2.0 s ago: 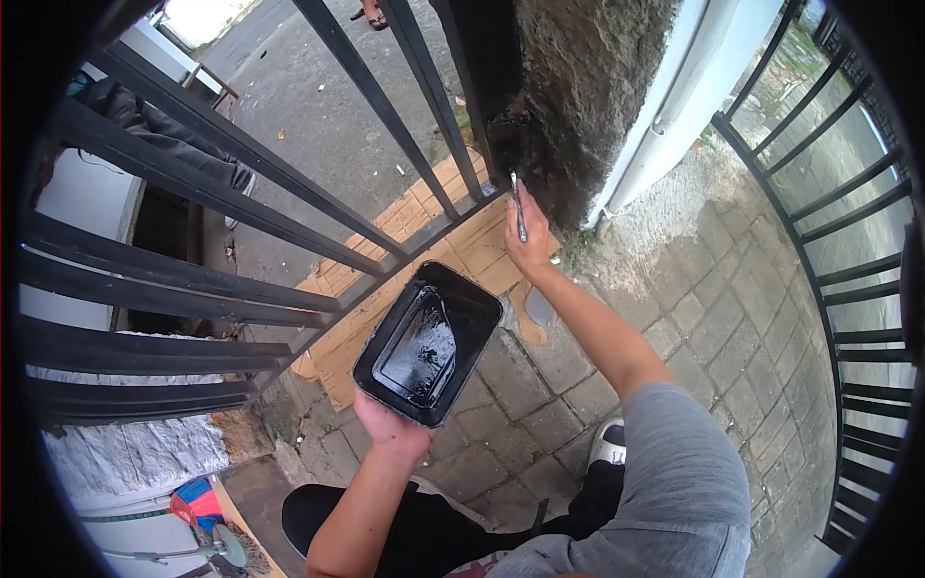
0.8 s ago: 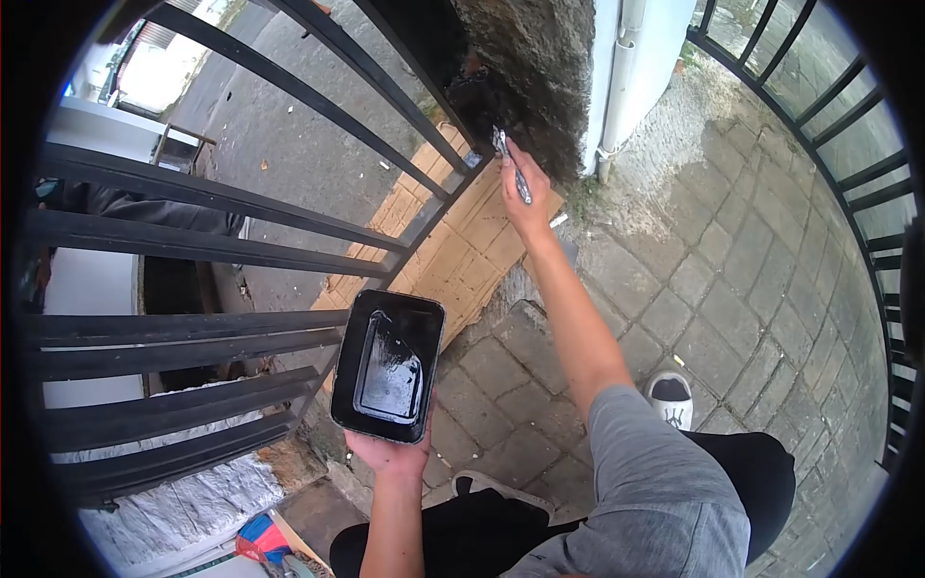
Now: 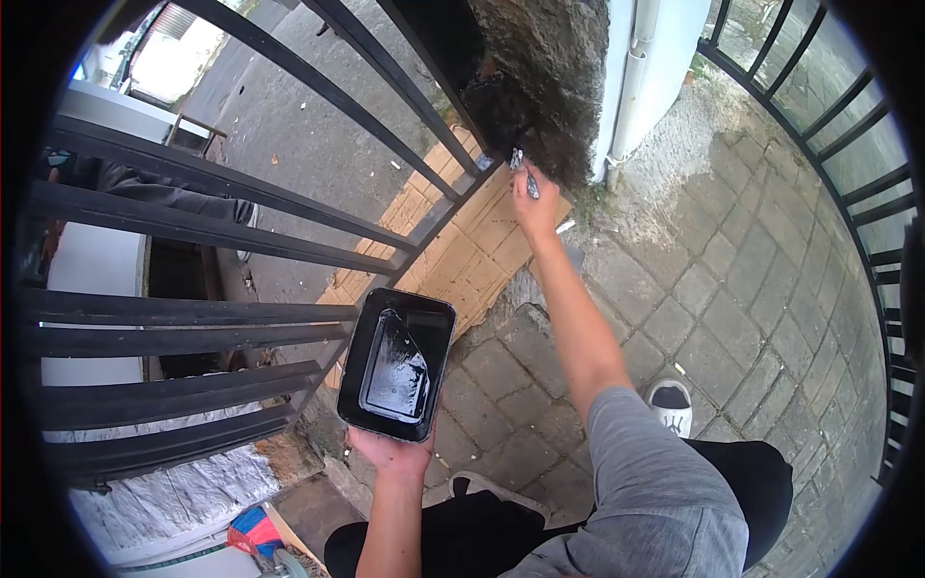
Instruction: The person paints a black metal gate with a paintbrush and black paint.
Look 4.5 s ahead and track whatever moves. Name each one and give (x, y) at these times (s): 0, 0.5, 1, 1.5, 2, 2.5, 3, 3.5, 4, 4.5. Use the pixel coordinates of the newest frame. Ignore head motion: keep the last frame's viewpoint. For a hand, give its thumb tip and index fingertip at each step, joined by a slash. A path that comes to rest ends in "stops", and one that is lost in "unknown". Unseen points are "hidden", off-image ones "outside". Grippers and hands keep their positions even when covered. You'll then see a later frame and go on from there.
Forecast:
paint-stained paintbrush: (522, 165) (524, 167) (527, 162) (531, 154) (531, 149) (457, 287) (434, 289) (439, 283) (548, 175) (511, 148)
left hand: (349, 391)/(379, 355) (351, 392)/(381, 356) (351, 392)/(381, 357) (348, 397)/(378, 361) (354, 392)/(383, 357) (343, 389)/(369, 351) (335, 387)/(360, 345) (349, 380)/(376, 337) stops
right hand: (519, 169)/(523, 159) (523, 170)/(525, 161) (529, 161)/(530, 155) (529, 151)/(526, 143) (540, 138)/(528, 132) (463, 270)/(454, 273) (435, 277)/(428, 279) (458, 251)/(441, 266) (573, 188)/(563, 183) (528, 163)/(515, 150)

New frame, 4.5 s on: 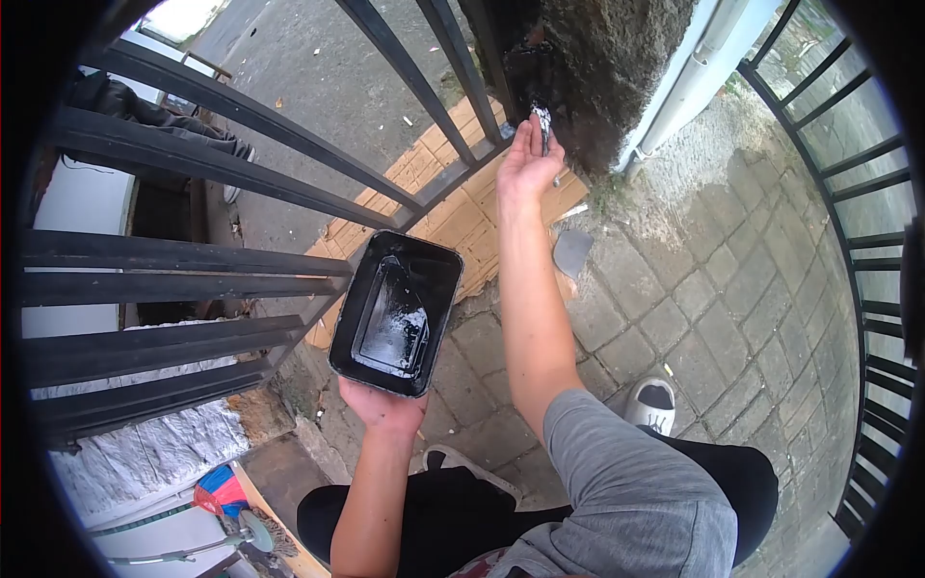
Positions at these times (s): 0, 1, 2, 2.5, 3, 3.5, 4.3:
black plastic paint tray: (396, 314) (398, 316) (403, 320) (404, 321) (405, 324) (407, 325) (413, 326)
paint-stained paintbrush: (542, 121) (558, 146) (555, 148) (546, 154) (544, 137) (559, 135) (577, 31)
right hand: (557, 139)/(545, 124) (568, 155)/(564, 142) (552, 153)/(556, 139) (541, 162)/(545, 140) (539, 145)/(545, 117) (554, 142)/(558, 123) (575, 24)/(565, 35)

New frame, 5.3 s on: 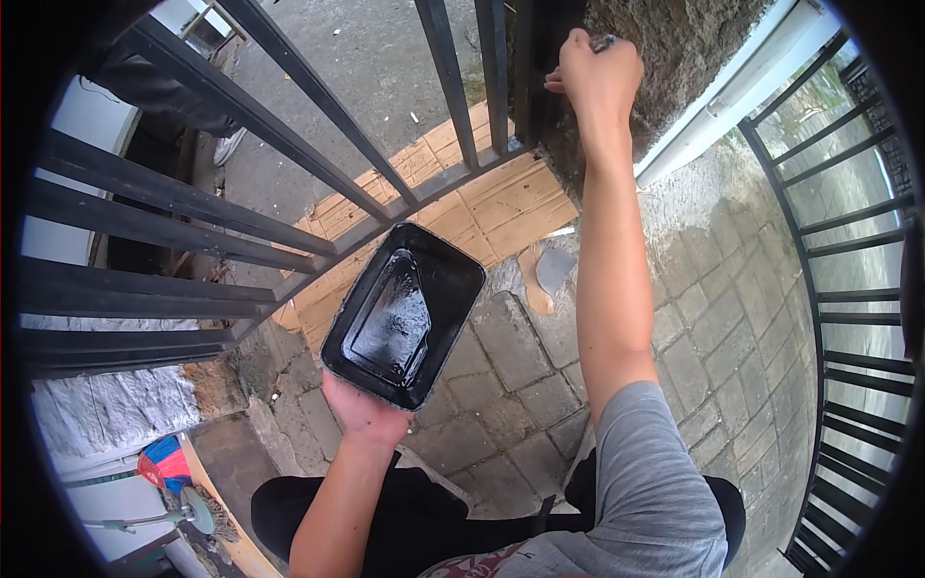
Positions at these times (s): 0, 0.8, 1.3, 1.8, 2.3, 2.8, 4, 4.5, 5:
black plastic paint tray: (403, 316) (405, 315) (404, 315) (405, 310) (405, 304) (388, 300) (380, 289) (386, 320) hidden
paint-stained paintbrush: (591, 46) (611, 97) (569, 11) (569, 59) (510, 250) (454, 313) (415, 295) (358, 299) hidden
right hand: (583, 38)/(576, 62) (608, 95)/(607, 81) (562, 34)/(577, 39) (557, 58)/(567, 53) (515, 262)/(502, 235) (460, 325)/(440, 308) (416, 294)/(417, 284) (359, 299)/(378, 291) unknown

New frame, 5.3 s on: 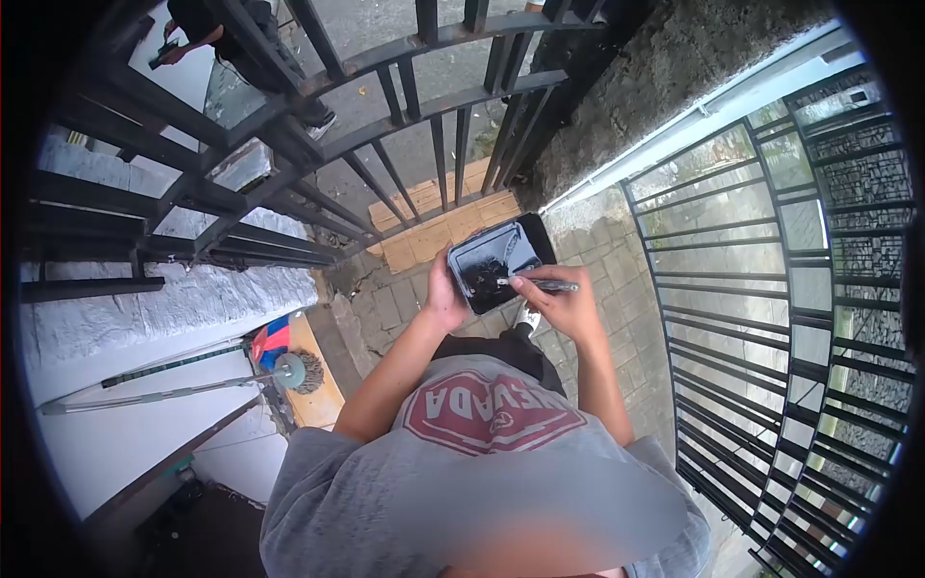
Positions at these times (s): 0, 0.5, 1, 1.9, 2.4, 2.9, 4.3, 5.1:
black plastic paint tray: (502, 263) (482, 212) (523, 141) (493, 141) (482, 140) (476, 142) (484, 144) (484, 146)
paint-stained paintbrush: (523, 283) (537, 214) (632, 100) outside hidden hidden outside outside
left hand: (450, 241)/(486, 235) (430, 197)/(467, 191) (475, 133)/(510, 123) (446, 133)/(481, 123) (432, 129)/(471, 120) (427, 134)/(465, 124) (436, 135)/(473, 129) (438, 136)/(472, 128)
right hand: (515, 278)/(520, 280) (552, 211)/(538, 209) (646, 114)/(632, 100) outside unknown

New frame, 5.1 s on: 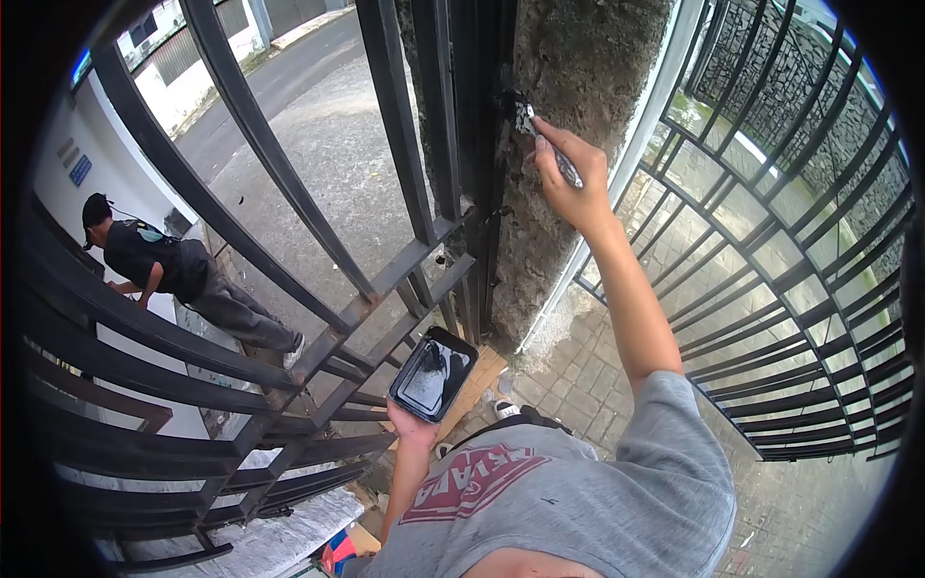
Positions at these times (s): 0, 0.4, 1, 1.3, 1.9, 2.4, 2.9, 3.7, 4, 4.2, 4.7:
black plastic paint tray: (434, 374) (439, 371) (443, 371) (446, 369) (448, 366) (448, 358) (444, 359) (437, 357) (438, 359) (437, 361) (439, 366)
paint-stained paintbrush: (539, 136) (552, 139) (532, 199) (528, 207) (552, 119) (531, 166) (535, 167) (556, 117) (548, 130) (539, 160) (544, 153)
left hand: (394, 383)/(417, 364) (399, 380)/(424, 359) (402, 377)/(428, 355) (405, 377)/(431, 355) (408, 376)/(435, 355) (405, 368)/(433, 346) (401, 366)/(431, 346) (396, 367)/(423, 347) (397, 368)/(423, 348) stops
right hand: (539, 144)/(536, 124) (552, 141)/(546, 125) (531, 199)/(527, 183) (529, 212)/(526, 193) (546, 125)/(544, 104) (529, 175)/(523, 153) (533, 174)/(529, 157) (553, 125)/(549, 102) (547, 139)/(542, 118) (537, 164)/(532, 147) (543, 156)/(537, 143)

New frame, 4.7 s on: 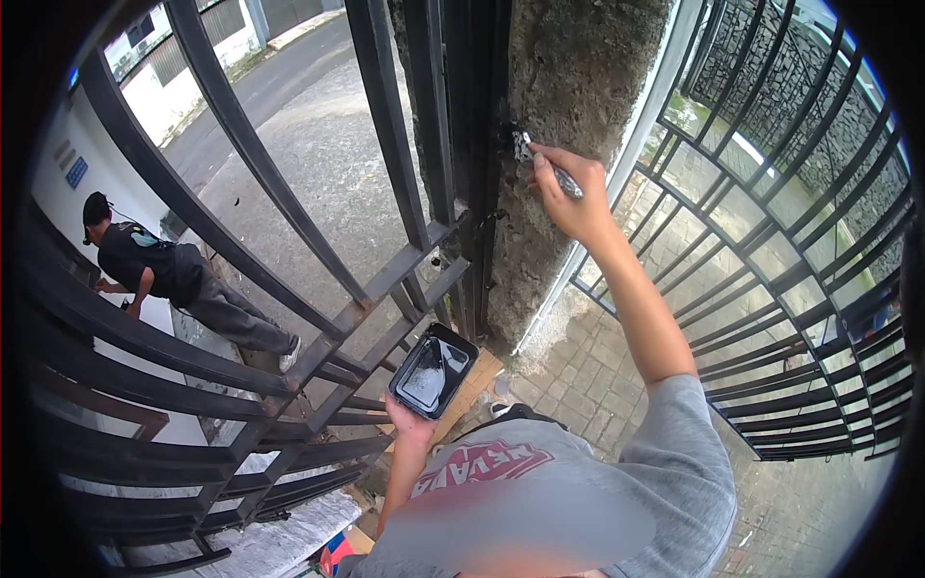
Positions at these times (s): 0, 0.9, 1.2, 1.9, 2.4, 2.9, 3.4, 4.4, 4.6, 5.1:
black plastic paint tray: (434, 371) (439, 366) (438, 368) (441, 369) (440, 370) (445, 364) (452, 343) (467, 354) (466, 355) (457, 356)
paint-stained paintbrush: (539, 158) (567, 67) (562, 82) (572, 3) (558, 66) (558, 52) (504, 273) (494, 321) (493, 321) (472, 337)
left hand: (393, 378)/(419, 360) (396, 373)/(425, 353) (394, 375)/(423, 354) (400, 373)/(428, 353) (397, 376)/(426, 354) (397, 372)/(430, 352) (401, 351)/(431, 330) (417, 356)/(448, 340) (413, 360)/(445, 343) (408, 360)/(443, 338)
right hand: (538, 160)/(532, 146) (563, 72)/(558, 54) (560, 73)/(553, 73) outside (553, 58)/(547, 58) (561, 44)/(549, 42) (545, 244)/(517, 265) (484, 290)/(484, 311) (485, 280)/(484, 312) (458, 320)/(470, 335)

